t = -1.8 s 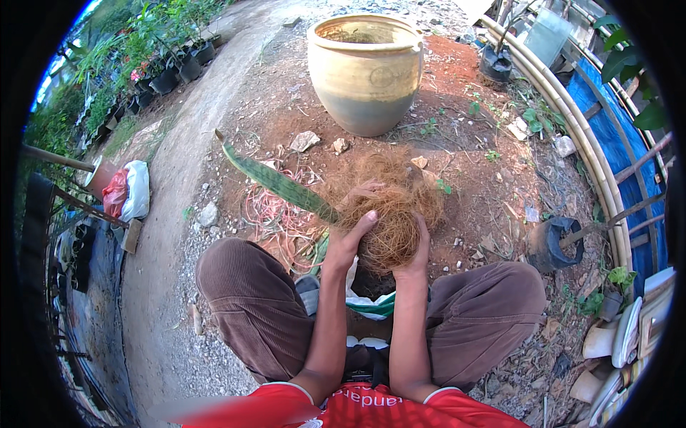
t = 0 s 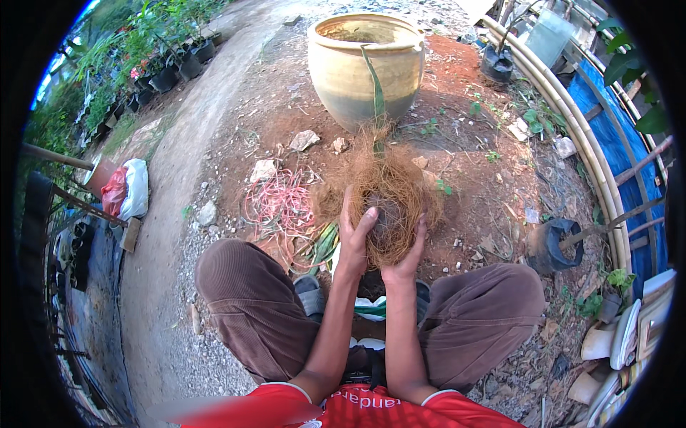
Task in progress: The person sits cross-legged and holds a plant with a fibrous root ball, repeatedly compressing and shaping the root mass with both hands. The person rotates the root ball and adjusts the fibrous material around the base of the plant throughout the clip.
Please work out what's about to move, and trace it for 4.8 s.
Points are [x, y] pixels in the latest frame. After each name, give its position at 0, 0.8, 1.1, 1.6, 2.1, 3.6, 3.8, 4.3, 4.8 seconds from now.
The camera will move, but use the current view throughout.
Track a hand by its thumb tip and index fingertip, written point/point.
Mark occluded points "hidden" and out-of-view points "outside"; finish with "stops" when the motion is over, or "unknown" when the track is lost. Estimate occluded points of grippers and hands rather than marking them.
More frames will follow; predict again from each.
snake plant with coir-wrapped root ball: [388, 214] [397, 209] [399, 209] [406, 212] [408, 212] [392, 208] [387, 209] [381, 202] [395, 202]
left hand: [372, 210]/[361, 185] [385, 213]/[376, 214] [397, 216]/[380, 214] [376, 206]/[369, 199] [393, 212]/[380, 177] [397, 235]/[366, 185] [392, 229]/[361, 185] [384, 218]/[357, 185] [388, 213]/[377, 183]
right hand: [422, 214]/[416, 193] [427, 214]/[423, 202] [418, 214]/[426, 203] [438, 218]/[417, 198] [441, 222]/[420, 199] [409, 210]/[410, 188] [409, 220]/[396, 198] [399, 224]/[391, 188] [405, 217]/[414, 193]

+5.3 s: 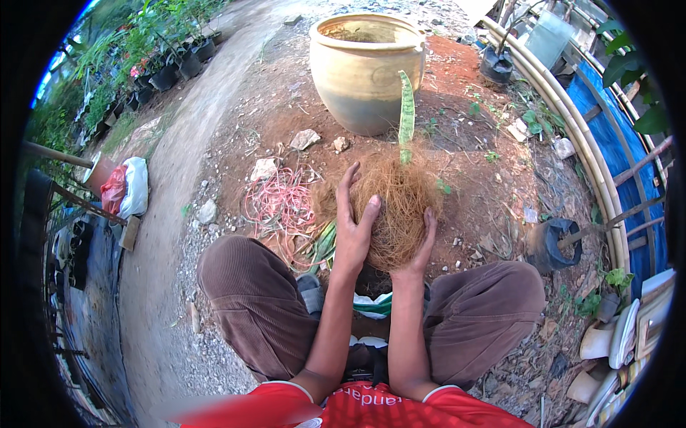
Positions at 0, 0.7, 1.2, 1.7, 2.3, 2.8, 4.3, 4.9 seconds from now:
snake plant with coir-wrapped root ball: [394, 214] [376, 248] [378, 242] [382, 234] [385, 234] [386, 231] [410, 207] [374, 206]
left hand: [377, 197]/[352, 166] [353, 215]/[361, 185] [338, 195]/[348, 178] [376, 207]/[377, 185] [377, 200]/[355, 183] [332, 185]/[325, 165] [363, 194]/[364, 177] [351, 199]/[356, 186]
right hand: [430, 211]/[409, 194] [407, 245]/[396, 225] [414, 230]/[397, 217] [406, 219]/[394, 202] [407, 220]/[392, 202] [424, 222]/[408, 205] [447, 217]/[426, 196] [419, 210]/[440, 189]

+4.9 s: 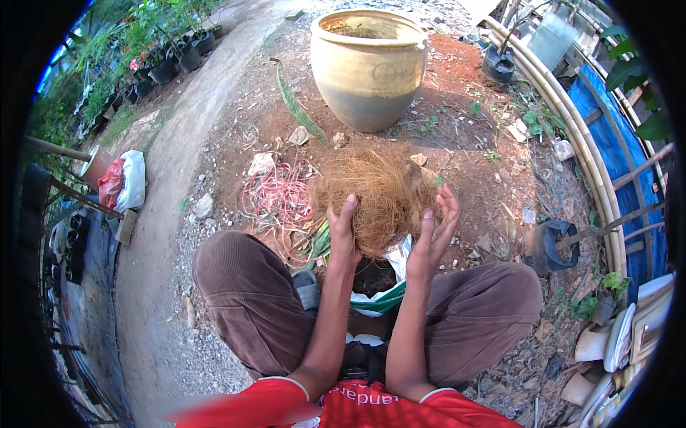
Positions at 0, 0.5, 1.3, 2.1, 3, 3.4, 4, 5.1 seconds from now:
snake plant with coir-wrapped root ball: [373, 203] [370, 209] [380, 211] [403, 201] [374, 223] [388, 215] [383, 205] [396, 209]
left hand: [349, 196]/[355, 183] [333, 197]/[358, 186] [353, 203]/[375, 190] [370, 204]/[384, 191] [304, 166]/[391, 166] [371, 215]/[384, 173] [348, 163]/[357, 163] [385, 232]/[367, 177]
right hand: [419, 209]/[440, 188] [428, 211]/[431, 206] [415, 213]/[414, 186] [404, 233]/[442, 203] [410, 211]/[389, 199] [420, 205]/[395, 188] [374, 242]/[416, 186] [436, 211]/[411, 190]

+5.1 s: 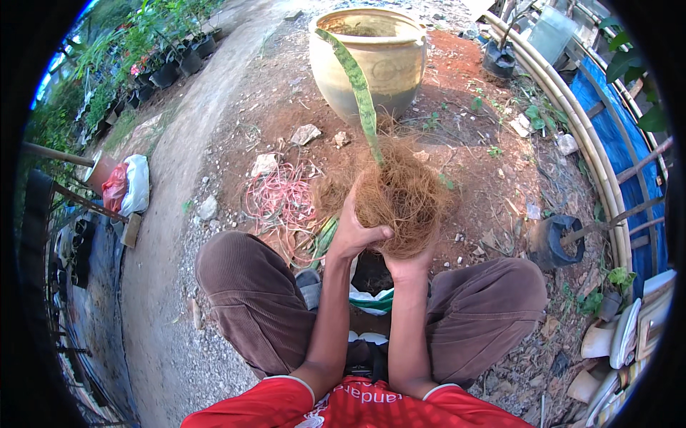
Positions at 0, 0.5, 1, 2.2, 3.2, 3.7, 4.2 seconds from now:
snake plant with coir-wrapped root ball: [397, 207] [386, 195] [396, 199] [387, 193] [388, 186] [399, 190] [412, 183]
left hand: [385, 230]/[367, 175] [363, 189]/[357, 175] [360, 188]/[369, 177] [372, 201]/[362, 177] [352, 190]/[370, 177] [387, 201]/[372, 176] [345, 181]/[364, 168]
right hand: [437, 208]/[412, 188] [419, 205]/[418, 191] [427, 209]/[414, 194] [400, 206]/[430, 182] [397, 204]/[418, 183] [414, 206]/[440, 183] [425, 209]/[433, 196]

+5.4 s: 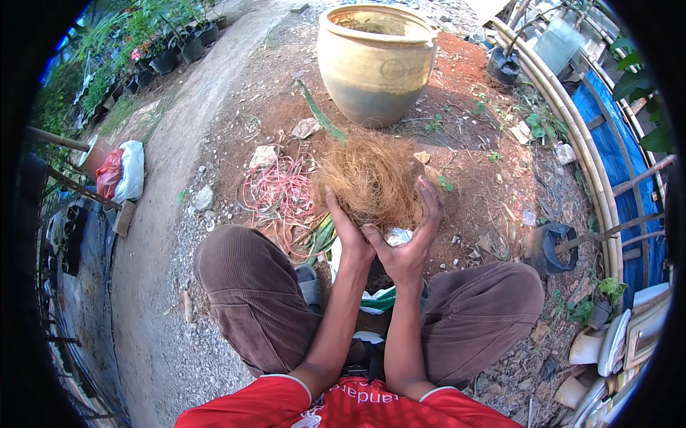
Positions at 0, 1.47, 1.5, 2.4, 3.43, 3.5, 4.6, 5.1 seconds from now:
snake plant with coir-wrapped root ball: [369, 184] [375, 185] [375, 185] [386, 189] [384, 190] [384, 190] [389, 196] [386, 190]
left hand: [326, 191]/[356, 172] [360, 185]/[351, 175] [362, 185]/[352, 175] [376, 192]/[364, 176] [357, 188]/[374, 176] [357, 191]/[378, 177] [378, 198]/[383, 181] [376, 202]/[377, 187]
right hand: [364, 225]/[416, 183] [405, 209]/[410, 203] [403, 210]/[408, 204] [410, 208]/[425, 193] [397, 213]/[402, 186] [396, 216]/[395, 185] [415, 208]/[418, 200] [380, 216]/[382, 190]

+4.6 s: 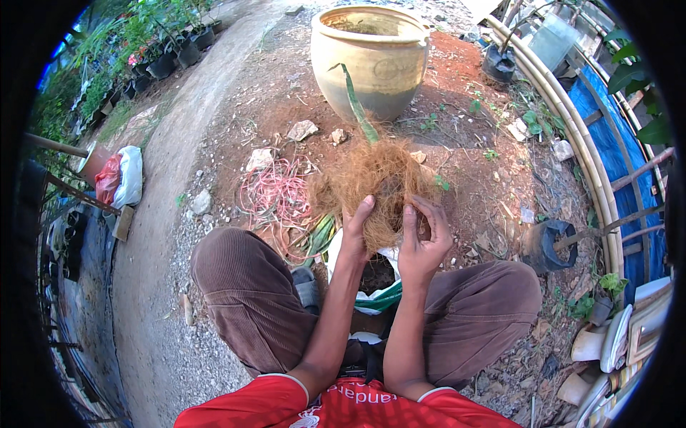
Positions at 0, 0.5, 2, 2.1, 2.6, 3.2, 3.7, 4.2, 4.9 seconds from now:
snake plant with coir-wrapped root ball: [382, 196] [378, 190] [384, 197] [382, 195] [388, 206] [385, 236] [382, 239] [385, 234] [390, 221]
left hand: [371, 199]/[376, 182] [369, 202]/[370, 187] [386, 216]/[379, 185] [381, 209]/[374, 184] [381, 209]/[382, 189] [351, 226]/[383, 211] [352, 224]/[383, 211] [354, 216]/[385, 204] [352, 205]/[379, 191]
right hand: [407, 208]/[410, 200] [371, 216]/[373, 190] [394, 214]/[403, 189] [387, 214]/[394, 190] [397, 211]/[413, 194] [441, 209]/[437, 202] [415, 223]/[414, 209] [434, 209]/[443, 200] [442, 204]/[446, 200]

